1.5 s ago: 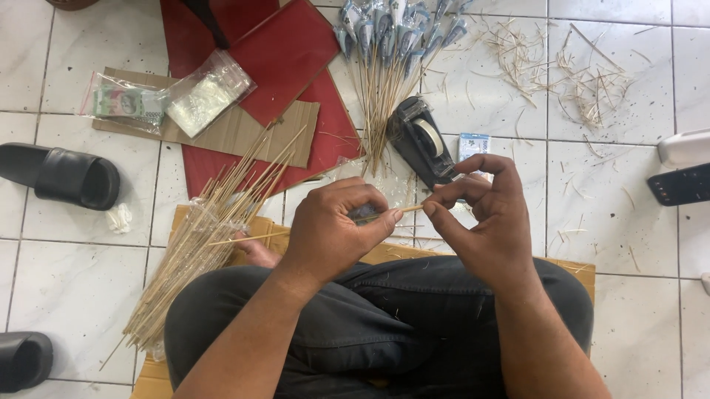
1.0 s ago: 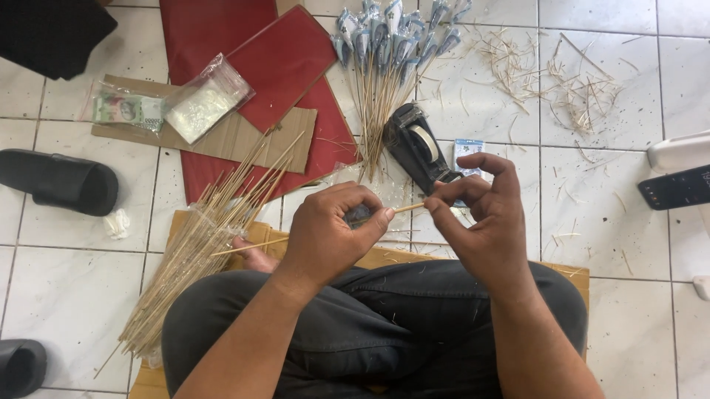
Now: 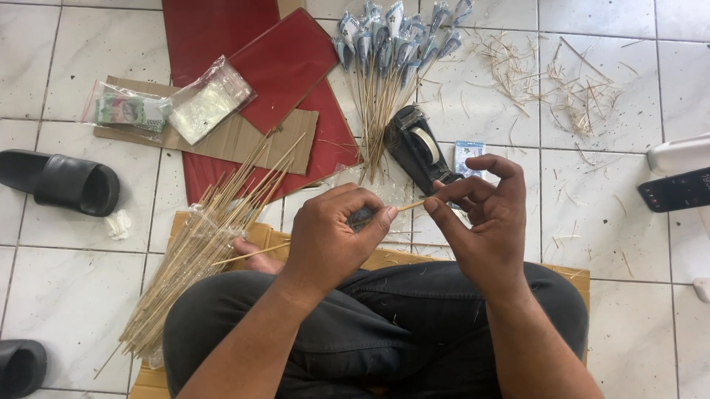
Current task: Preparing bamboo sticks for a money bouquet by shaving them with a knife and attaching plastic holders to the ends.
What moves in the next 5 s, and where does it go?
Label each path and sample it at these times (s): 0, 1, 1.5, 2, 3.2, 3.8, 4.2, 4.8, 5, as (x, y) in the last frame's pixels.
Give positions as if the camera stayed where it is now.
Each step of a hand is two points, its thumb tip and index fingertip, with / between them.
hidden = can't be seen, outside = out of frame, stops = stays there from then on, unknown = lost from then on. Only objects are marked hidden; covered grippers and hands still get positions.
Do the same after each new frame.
thin bamboo stick: (282, 246) (285, 250) (387, 182) (368, 174) hidden hidden hidden hidden hidden
blue banknote rolled into a cone: (359, 218) (361, 220) (347, 206) (366, 180) (374, 208) (370, 254) (378, 280) (385, 277) (384, 276)
left hand: (390, 208)/(388, 216) (389, 210)/(390, 219) (370, 196)/(375, 187) (376, 209)/(320, 134) (377, 224)/(366, 199) (377, 248)/(371, 224) (377, 269)/(380, 246) (374, 247)/(382, 244) (372, 243)/(380, 241)
right hand: (429, 203)/(469, 160) (428, 204)/(478, 156) (340, 256)/(359, 182) (369, 227)/(395, 174) (383, 220)/(402, 181) (378, 225)/(403, 188) (375, 242)/(399, 189) stops

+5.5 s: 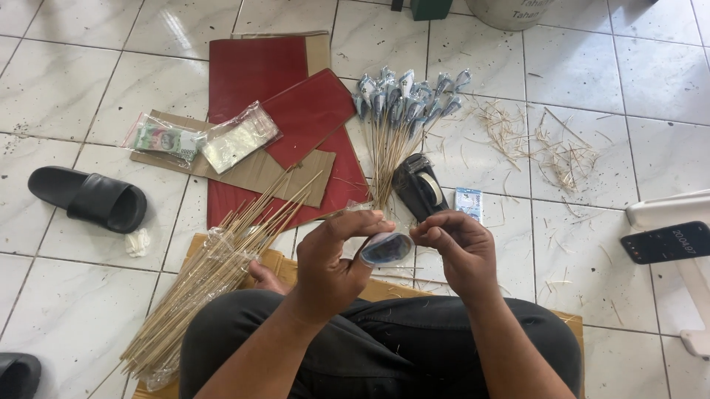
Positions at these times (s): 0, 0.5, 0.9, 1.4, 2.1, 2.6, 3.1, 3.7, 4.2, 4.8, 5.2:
thin bamboo stick: hidden hidden hidden (312, 231) (313, 207) (306, 207) (307, 209) (304, 221) (306, 233) (309, 233) (310, 226)
blue banknote rolled into a cone: (385, 248) (408, 249) (433, 270) (422, 252) (420, 260) (417, 255) (417, 249) (415, 229) (431, 232) (427, 229) (423, 231)
left hand: (382, 232)/(383, 215) (396, 233)/(405, 222) (407, 257)/(427, 240) (398, 245)/(409, 232) (391, 247)/(394, 246) (388, 244)/(393, 239) (383, 244)/(393, 231) (381, 233)/(386, 225) (394, 242)/(395, 233) (396, 241)/(400, 224) (391, 236)/(397, 227)
right hand: (430, 232)/(427, 224) (474, 252)/(454, 230) (437, 272)/(433, 264) (428, 251)/(420, 244) (409, 259)/(399, 252) (406, 254)/(398, 259) (412, 250)/(405, 258) (404, 250)/(418, 238) (411, 241)/(421, 241) (419, 236)/(422, 227) (411, 243)/(416, 228)

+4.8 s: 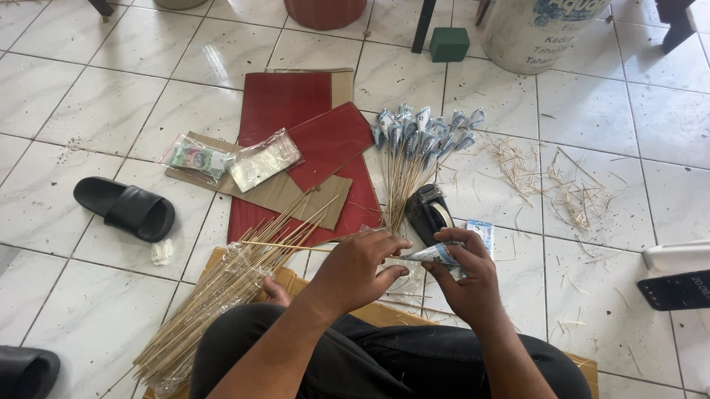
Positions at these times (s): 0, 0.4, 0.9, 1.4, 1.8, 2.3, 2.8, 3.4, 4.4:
thin bamboo stick: (324, 250) (325, 245) (330, 251) (329, 259) (330, 257) (330, 255) (324, 266) (325, 247) hidden
left hand: (405, 264)/(410, 248) (401, 259)/(407, 251) (408, 264)/(416, 253) (412, 276)/(418, 255) (408, 271)/(416, 255) (406, 268)/(414, 253) (406, 271)/(418, 251) (395, 264)/(399, 262) (399, 260)/(397, 268)
right hand: (428, 262)/(431, 253) (420, 267)/(426, 253) (417, 271)/(424, 258) (422, 270)/(432, 267) (420, 272)/(428, 264) (416, 275)/(427, 259) (417, 268)/(422, 258) (412, 271)/(425, 268) (417, 271)/(421, 262)

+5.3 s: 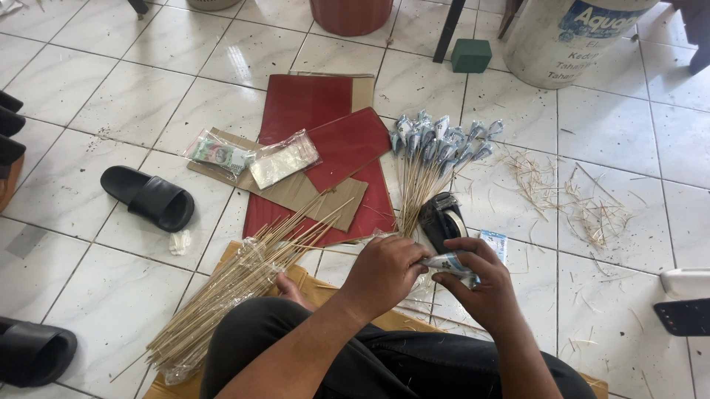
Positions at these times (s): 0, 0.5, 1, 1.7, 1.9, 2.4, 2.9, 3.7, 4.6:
thin bamboo stick: hidden hidden (428, 302) (436, 298) (436, 299) (442, 304) (449, 308) (430, 300) (435, 265)
blue banknote rolled into a cone: (449, 264) (452, 270) (449, 263) (445, 269) (443, 264) (444, 257) (444, 250) (451, 264) (412, 228)
left hand: (421, 268)/(430, 255) (440, 274)/(433, 268) (444, 279)/(445, 273) (445, 273)/(438, 271) (441, 268)/(438, 265) (449, 279)/(441, 247) (450, 280)/(442, 244) (429, 282)/(445, 267) (421, 248)/(409, 241)
right hand: (435, 279)/(445, 261) (440, 276)/(442, 271) (445, 274)/(441, 267) (441, 274)/(441, 273) (440, 277)/(444, 267) (441, 271)/(449, 261) (443, 269)/(451, 258) (440, 288)/(447, 274) (425, 273)/(419, 263)

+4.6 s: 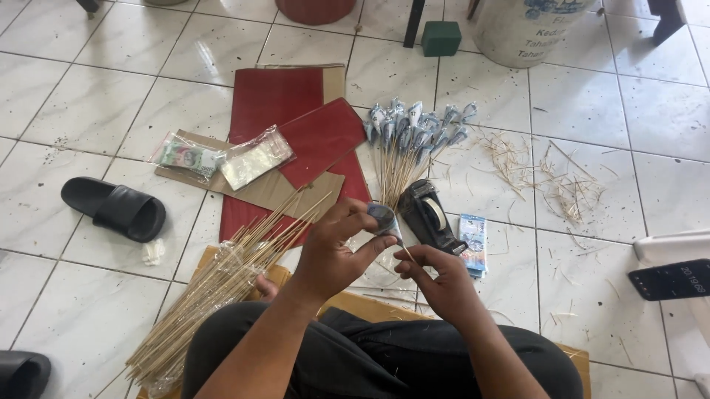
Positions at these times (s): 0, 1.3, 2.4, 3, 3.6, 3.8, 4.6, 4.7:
thin bamboo stick: (409, 255) (486, 249) (490, 247) (487, 249) (446, 239) (434, 241) (397, 243) (400, 246)
blue banknote rolled into a cone: (382, 219) (388, 246) (389, 240) (395, 249) (394, 234) (387, 225) (339, 208) (348, 207)
left hand: (393, 239)/(380, 233) (382, 252)/(381, 226) (380, 240)/(378, 218) (388, 253)/(389, 229) (382, 232)/(389, 224) (399, 248)/(389, 202) (375, 224)/(336, 189) (378, 228)/(335, 180)
right hand: (401, 263)/(396, 253) (422, 248)/(414, 243) (427, 243)/(422, 235) (417, 248)/(413, 241) (435, 241)/(430, 233) (430, 243)/(424, 235) (412, 257)/(411, 250) (413, 259)/(412, 254)

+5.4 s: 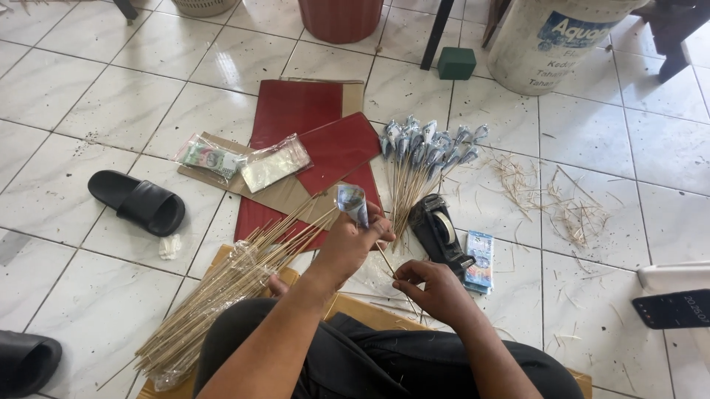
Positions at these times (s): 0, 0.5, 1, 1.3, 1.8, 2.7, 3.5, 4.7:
thin bamboo stick: (389, 267) (378, 250) (399, 249) (397, 244) hidden hidden hidden (375, 244)
blue banknote rolled into a cone: (353, 204) (321, 164) (336, 175) (366, 195) (452, 259) (441, 262) (421, 259) (312, 171)
left hand: (385, 219)/(383, 215) (347, 192)/(348, 184) (364, 196)/(364, 185) (384, 214)/(379, 204) (433, 280)/(453, 253) (435, 285)/(432, 272) (427, 274)/(425, 261) (332, 182)/(314, 173)
right hand: (394, 284)/(398, 282) (398, 288)/(399, 287) (421, 287)/(423, 280) (426, 278)/(427, 251) (439, 279)/(444, 271) (438, 284)/(438, 276) (429, 310)/(444, 270) (408, 284)/(407, 281)

